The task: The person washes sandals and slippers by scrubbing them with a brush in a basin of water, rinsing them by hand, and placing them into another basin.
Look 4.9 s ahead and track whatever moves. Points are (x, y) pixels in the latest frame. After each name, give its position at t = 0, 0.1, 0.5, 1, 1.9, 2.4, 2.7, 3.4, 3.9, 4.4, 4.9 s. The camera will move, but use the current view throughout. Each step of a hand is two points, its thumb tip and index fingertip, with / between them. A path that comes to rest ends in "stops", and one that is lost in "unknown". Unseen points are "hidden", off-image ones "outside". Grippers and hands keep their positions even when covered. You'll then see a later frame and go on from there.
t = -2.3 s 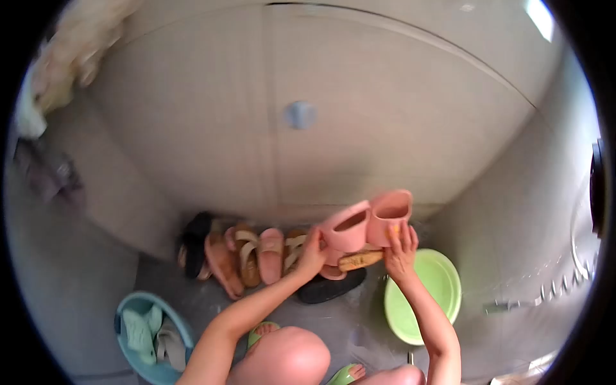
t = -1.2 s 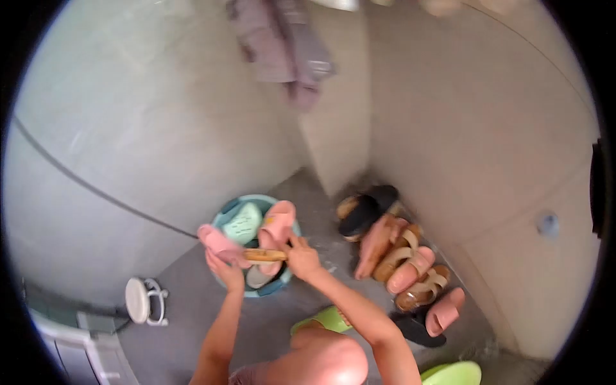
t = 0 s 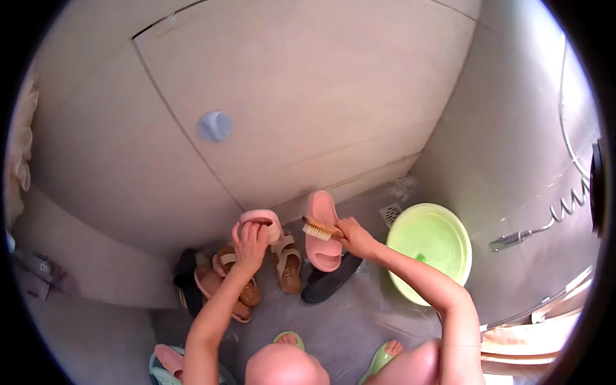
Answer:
wooden scrub brush: (322, 229) (342, 231) (453, 230) (433, 241) (425, 242) (418, 248) (424, 243) (418, 266) (419, 258) (440, 251) (438, 255)
pink slipper with beige strap: (258, 227) (272, 224) (421, 220) (418, 260) (418, 261) (412, 260) (416, 253) (418, 247) (412, 247) (413, 247) (416, 242)
plain pink slipper: (323, 231) (342, 234) (437, 243) (429, 250) (451, 249) (449, 244) (449, 244) (449, 244) (449, 244) (449, 244) (434, 259)
left hand: (264, 238)/(264, 225) (275, 232)/(277, 221) (402, 219)/(409, 198) (408, 264)/(412, 241) (403, 253)/(396, 243) (403, 246)/(401, 245) (411, 242)/(414, 247) (403, 241)/(409, 247) (400, 245)/(403, 246) (401, 245)/(396, 237) (423, 275)/(410, 264)
right hand: (335, 237)/(337, 232) (354, 243)/(356, 237) (444, 244)/(444, 246) (425, 249)/(424, 252) (426, 257)/(434, 247) (416, 265)/(421, 253) (422, 258)/(428, 246) (424, 285)/(423, 276) (421, 270)/(422, 263) (446, 267)/(450, 257) (441, 275)/(439, 273)

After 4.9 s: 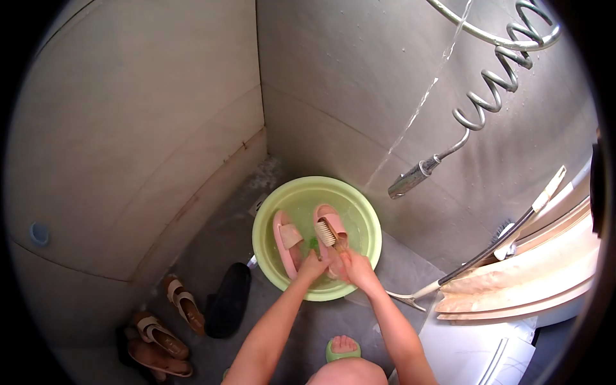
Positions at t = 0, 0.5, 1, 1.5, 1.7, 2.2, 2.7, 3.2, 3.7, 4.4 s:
wooden scrub brush: (329, 234) (324, 233) (321, 230) (327, 235) (347, 222) hidden hidden hidden hidden (347, 233)
pink slipper with beige strap: (289, 243) (289, 243) (289, 243) (289, 243) (289, 243) (290, 230) (290, 236) (293, 229) (286, 196) (291, 230)
plain pink slipper: (330, 239) (316, 238) (315, 238) (317, 239) (315, 235) (326, 237) (322, 239) (324, 228) (325, 199) (324, 233)
left hand: (329, 258)/(311, 251) (317, 251)/(311, 252) (312, 244)/(307, 249) (306, 244)/(313, 250) (307, 248)/(315, 253) (318, 250)/(315, 246) (306, 244)/(294, 222) (310, 232)/(295, 214) (303, 220)/(278, 190) (305, 230)/(282, 219)
right hand: (343, 256)/(342, 253) (329, 245)/(328, 230) (321, 233)/(326, 221) (347, 256)/(342, 241) (353, 236)/(354, 223) (326, 237)/(343, 222) (315, 253)/(318, 223) (315, 246)/(318, 221) (320, 230)/(327, 194) (312, 252)/(318, 232)

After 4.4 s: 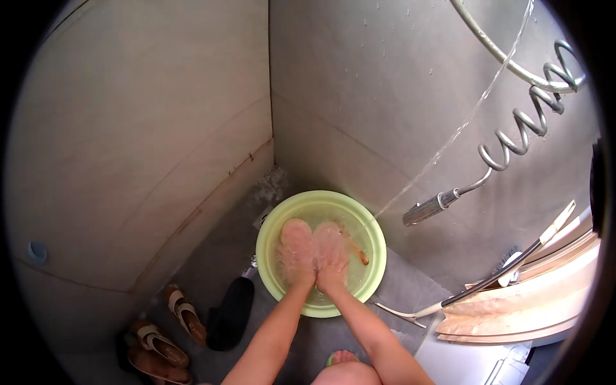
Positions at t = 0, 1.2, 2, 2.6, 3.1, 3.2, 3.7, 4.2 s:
pink slipper with beige strap: (297, 247) (107, 352) hidden hidden hidden hidden hidden hidden
plain pink slipper: (330, 250) (110, 340) outside outside outside outside hidden hidden
pink slipper with yellow decoration: (159, 367) (159, 367) (159, 367) (159, 364) (169, 353) (174, 350) (255, 291) (325, 262)
pink slipper with beige strap: hidden (145, 343) (145, 343) (145, 343) (145, 343) (151, 352) (155, 355) (264, 291)
left hand: (312, 249)/(289, 236) (125, 376)/(92, 362) unknown
right hand: (318, 269)/(324, 250) (145, 371)/(109, 347) unknown

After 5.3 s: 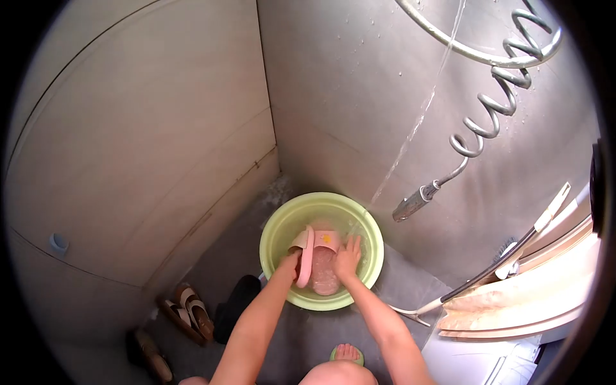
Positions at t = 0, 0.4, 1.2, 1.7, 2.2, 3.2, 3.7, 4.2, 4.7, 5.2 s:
pink slipper with yellow decoration: (325, 261) (327, 245) (332, 240) (323, 238) (324, 244) (315, 243) (319, 244) (301, 229) (193, 224) (123, 345)
pink slipper with beige strap: (304, 256) (292, 244) (302, 240) (292, 231) (298, 245) (287, 243) (293, 238) (270, 217) (169, 227) (136, 353)
left hand: (300, 248)/(301, 252) (305, 258)/(292, 235) (311, 254)/(289, 233) (306, 255)/(283, 224) (308, 250)/(290, 237) (304, 268)/(285, 235) (302, 246)/(284, 230) (272, 241)/(265, 219) (169, 255)/(161, 232) (133, 368)/(127, 361)
right hand: (339, 252)/(346, 235) (320, 261)/(334, 233) (318, 257)/(329, 234) (314, 258)/(327, 229) (309, 260)/(323, 240) (312, 265)/(321, 235) (308, 254)/(322, 239) (307, 250)/(321, 220) (228, 247)/(223, 219) (151, 341)/(135, 328)

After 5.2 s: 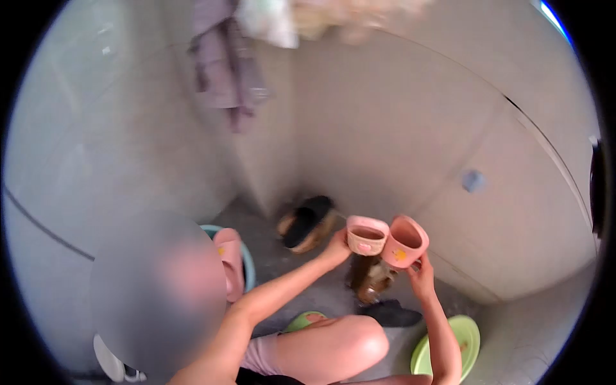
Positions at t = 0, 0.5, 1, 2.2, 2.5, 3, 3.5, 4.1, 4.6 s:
pink slipper with yellow decoration: (404, 243) (235, 215) (188, 263) (208, 272) hidden hidden hidden hidden hidden
pink slipper with beige strap: (367, 236) (183, 240) (187, 288) hidden hidden hidden hidden hidden hidden
black slipper: (308, 220) (308, 220) (308, 220) (355, 236) (420, 272) (447, 355) (440, 343) (471, 338) (440, 355)
black slipper: (391, 314) (391, 314) hidden (397, 314) (409, 325) (450, 371) (442, 360) (455, 359) (449, 369)
left hand: (360, 239)/(361, 229) (187, 258)/(172, 240) (184, 302)/(168, 288) (349, 224)/(346, 225) (424, 255)/(425, 248) (460, 347)/(458, 341) (440, 340)/(444, 330) (468, 340)/(478, 327) (447, 353)/(451, 345)
right hand: (405, 265)/(413, 248) (257, 241)/(255, 222) (213, 286)/(219, 271) (411, 309)/(413, 303) (413, 331)/(423, 324) (452, 367)/(454, 372) (448, 353)/(437, 362) (463, 355)/(455, 358) (460, 362)/(458, 364)

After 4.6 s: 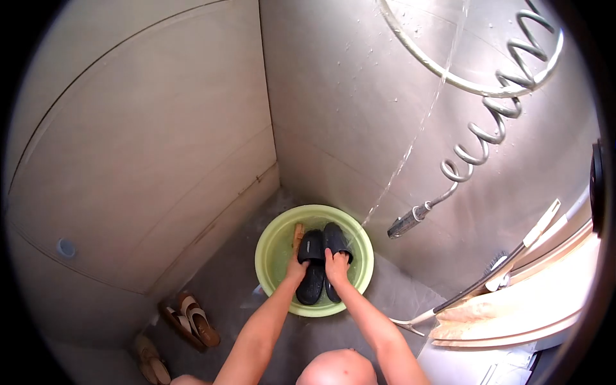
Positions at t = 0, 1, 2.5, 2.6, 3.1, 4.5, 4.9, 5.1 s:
black slipper: (311, 265) (304, 249) (301, 259) (296, 254) (306, 260) (156, 292) (136, 383) outside
black slipper: (336, 256) (331, 255) (325, 258) (322, 248) (331, 254) (176, 264) (116, 356) outside
left hand: (308, 260)/(301, 251) (303, 258)/(294, 248) (299, 262)/(288, 256) (297, 265)/(291, 257) (307, 268)/(295, 260) (136, 317)/(123, 307) outside unknown
right hand: (324, 250)/(331, 247) (327, 243)/(324, 246) (338, 244)/(333, 252) (334, 242)/(335, 247) (319, 268)/(322, 240) (183, 262)/(171, 239) (117, 348)/(96, 338) (119, 381)/(104, 381)

